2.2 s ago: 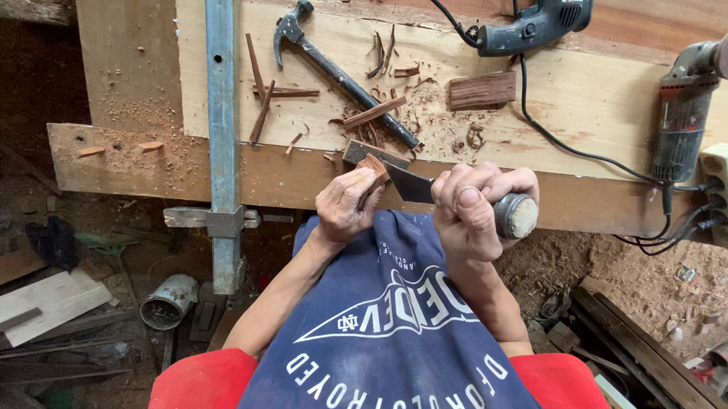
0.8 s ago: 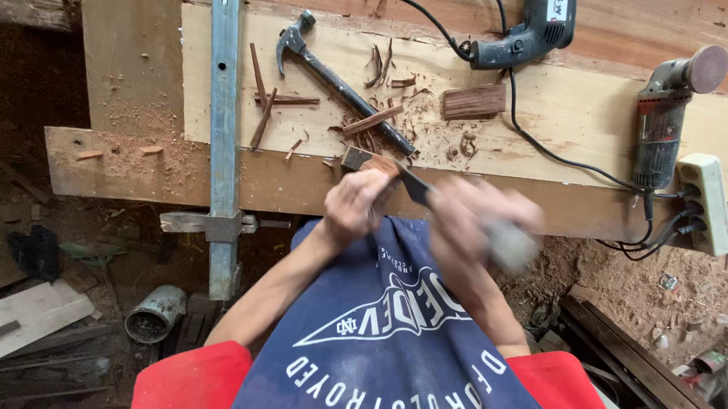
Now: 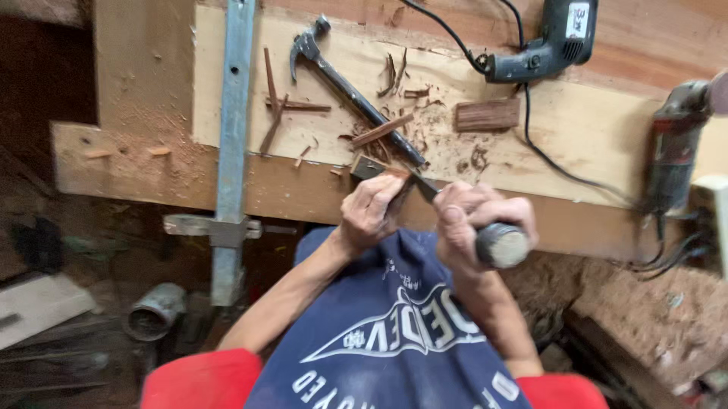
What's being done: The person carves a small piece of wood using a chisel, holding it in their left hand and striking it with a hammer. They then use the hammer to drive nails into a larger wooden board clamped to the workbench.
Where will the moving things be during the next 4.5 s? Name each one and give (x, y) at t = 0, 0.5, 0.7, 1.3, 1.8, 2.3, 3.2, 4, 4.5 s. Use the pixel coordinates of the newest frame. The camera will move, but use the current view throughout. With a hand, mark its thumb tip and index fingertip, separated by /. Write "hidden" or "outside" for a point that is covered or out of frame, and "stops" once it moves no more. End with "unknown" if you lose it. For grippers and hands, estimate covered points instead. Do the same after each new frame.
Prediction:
wide-bladed chisel with round handle: (457, 214) (481, 227) (476, 211) (503, 178) (499, 125) (517, 139) (478, 199) (457, 213) (488, 231)
small reddish wood piece: (394, 176) (397, 175) (401, 181) (401, 173) (398, 157) (383, 161) (390, 176) (390, 178) (399, 166)
left hand: (405, 185)/(403, 176) (400, 190)/(396, 185) (401, 186)/(399, 174) (411, 178)/(411, 157) (407, 169)/(406, 159) (400, 166)/(401, 139) (401, 189)/(390, 177) (399, 189)/(394, 183) (408, 193)/(405, 187)
right hand: (448, 198)/(484, 209) (467, 216)/(501, 224) (460, 200)/(490, 208) (502, 158)/(529, 162) (509, 94)/(528, 97) (524, 109)/(539, 119) (492, 186)/(516, 186) (446, 203)/(484, 211) (476, 224)/(494, 242)

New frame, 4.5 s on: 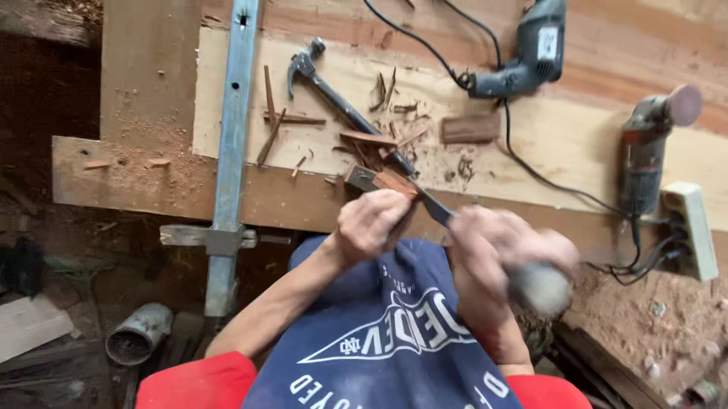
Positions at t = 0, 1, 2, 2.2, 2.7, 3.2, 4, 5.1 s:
wide-bladed chisel with round handle: (478, 241) (459, 228) (499, 183) (495, 188) (484, 203) (464, 215) (451, 215) (485, 241)
small reddish wood piece: (395, 185) (396, 193) (371, 190) (374, 193) (382, 198) (389, 196) (387, 197) (404, 190)
left hand: (403, 210)/(400, 204) (402, 200)/(398, 195) (394, 193)/(388, 169) (391, 198)/(384, 169) (392, 204)/(382, 181) (395, 208)/(385, 195) (395, 207)/(389, 196) (407, 210)/(407, 203)
right hand: (466, 234)/(483, 251) (444, 211)/(473, 221) (498, 164)/(519, 174) (499, 168)/(519, 177) (490, 186)/(512, 189) (471, 202)/(497, 202) (456, 198)/(481, 200) (449, 211)/(477, 217)

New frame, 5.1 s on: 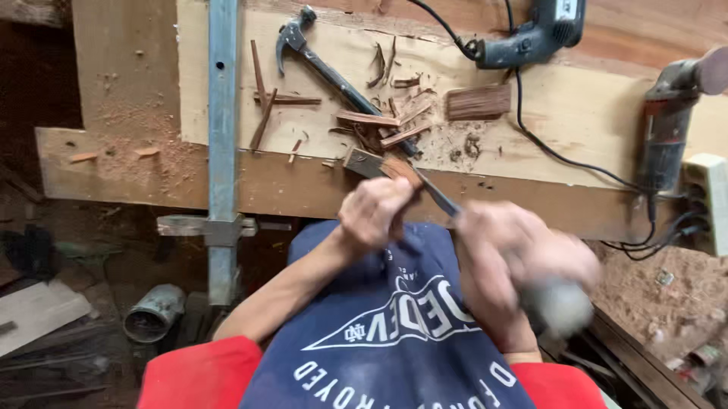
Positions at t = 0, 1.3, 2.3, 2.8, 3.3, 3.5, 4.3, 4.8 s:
wide-bladed chisel with round handle: (489, 241) (516, 157) (466, 194) (449, 192) (458, 216) (442, 214) (461, 224) (466, 186)
small reddish wood piece: (399, 173) (373, 161) (371, 171) (372, 170) (374, 166) (372, 183) (380, 161) (364, 165)
left hand: (403, 194)/(403, 187) (390, 166)/(380, 141) (384, 185)/(374, 172) (382, 185)/(374, 174) (388, 187)/(377, 184) (389, 191)/(378, 191) (390, 186)/(388, 183) (377, 175)/(365, 171)
right hand: (449, 206)/(480, 214) (525, 138)/(554, 141) (474, 183)/(504, 181) (453, 181)/(483, 179) (440, 196)/(464, 216) (436, 212)/(464, 222) (443, 215)/(477, 214) (460, 177)/(490, 176)

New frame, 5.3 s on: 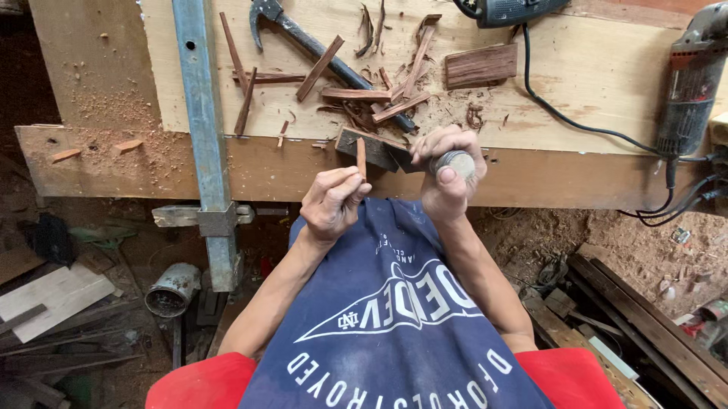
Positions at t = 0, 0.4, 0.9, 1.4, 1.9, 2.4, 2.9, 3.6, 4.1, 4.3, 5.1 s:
wide-bladed chisel with round handle: (430, 165) (432, 166) (422, 180) (489, 203) (413, 189) (457, 216) (423, 210) (399, 178) (440, 166) (445, 205) (410, 189)
small reddish wood piece: (362, 159) (381, 170) (374, 163) (376, 161) (376, 161) (374, 165) (373, 166) (376, 178) (375, 169) stops
left hand: (370, 183)/(358, 177) (382, 189)/(376, 188) (392, 188)/(380, 186) (390, 184)/(378, 183) (389, 189)/(383, 188) (389, 187)/(379, 188) (387, 192)/(379, 192) (387, 195)/(378, 194) (387, 194)/(381, 187) (378, 195)/(381, 184) (374, 194)/(380, 183)
right hand: (446, 172)/(442, 148) (465, 173)/(449, 156) (466, 206)/(440, 195) (613, 266)/(548, 230) (457, 215)/(427, 210) (531, 278)/(483, 253) (445, 188)/(433, 196) (426, 194)/(415, 194) (493, 178)/(470, 168) (505, 235)/(471, 233) (430, 211)/(414, 207)

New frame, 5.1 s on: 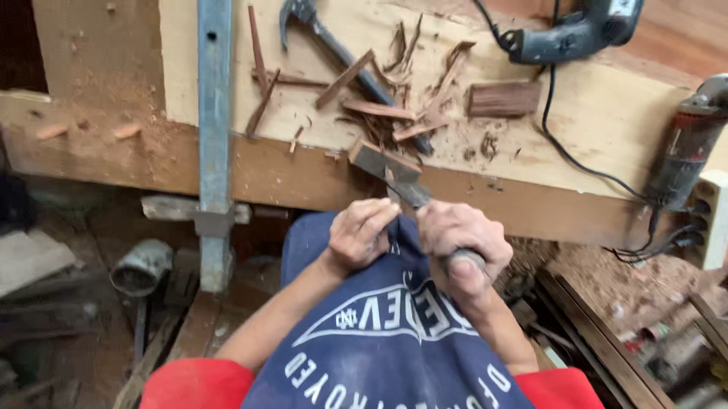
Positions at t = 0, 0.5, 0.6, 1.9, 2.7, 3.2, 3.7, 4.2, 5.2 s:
wide-bladed chisel with round handle: (438, 227) (498, 252) (456, 240) (441, 209) (439, 203) (428, 192) (452, 238) (441, 211) (455, 226)
left hand: (385, 213)/(394, 205) (406, 217)/(403, 210) (399, 220)/(402, 211) (405, 215)/(405, 210) (404, 213)/(403, 208) (399, 213)/(396, 211) (399, 218)/(400, 215) (396, 216)/(396, 213) (380, 216)/(394, 209)
right hand: (460, 255)/(437, 243) (579, 293)/(538, 275) (556, 291)/(515, 271) (476, 230)/(449, 219) (471, 223)/(445, 212) (455, 202)/(435, 195) (496, 293)/(459, 272) (468, 235)/(440, 223) (491, 272)/(455, 251)

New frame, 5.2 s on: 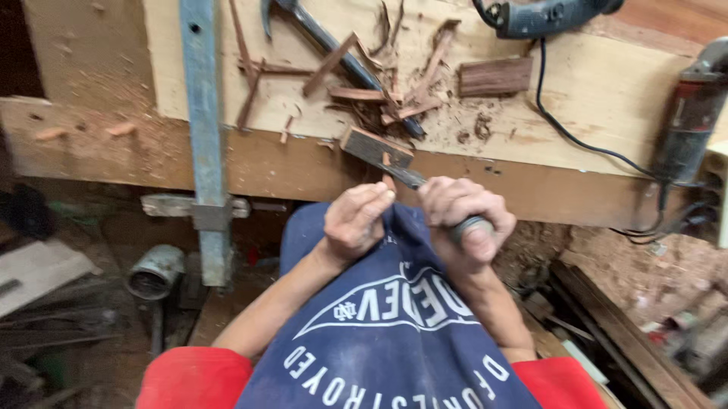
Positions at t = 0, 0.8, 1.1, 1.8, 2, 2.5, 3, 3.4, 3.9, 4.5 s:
wide-bladed chisel with round handle: (440, 202) (423, 199) (441, 219) (419, 195) (430, 217) (424, 193) (427, 182) (478, 190) (459, 187) (494, 195)
small reddish wood piece: (388, 175) (389, 175) (386, 170) (387, 171) (388, 168) (388, 185) (374, 191) (224, 85) (247, 53) (247, 53)
flat brown wood strip: (330, 64) (330, 64) (330, 64) (330, 64) (330, 64) (330, 64) (330, 64) (330, 64) (337, 52) (401, 189)
left hand: (376, 202)/(388, 193) (381, 205)/(392, 195) (397, 201)/(394, 196) (389, 205)/(390, 198) (392, 204)/(392, 199) (394, 197)/(391, 196) (380, 191)/(374, 194) (247, 131)/(238, 127) (330, 61)/(322, 21) (389, 189)/(378, 190)
right hand: (475, 245)/(444, 228) (426, 211)/(416, 201) (480, 260)/(450, 249) (415, 217)/(406, 206) (445, 256)/(426, 241) (454, 214)/(430, 201) (458, 179)/(439, 169) (530, 185)/(512, 177) (488, 172)/(471, 171) (556, 197)/(536, 191)

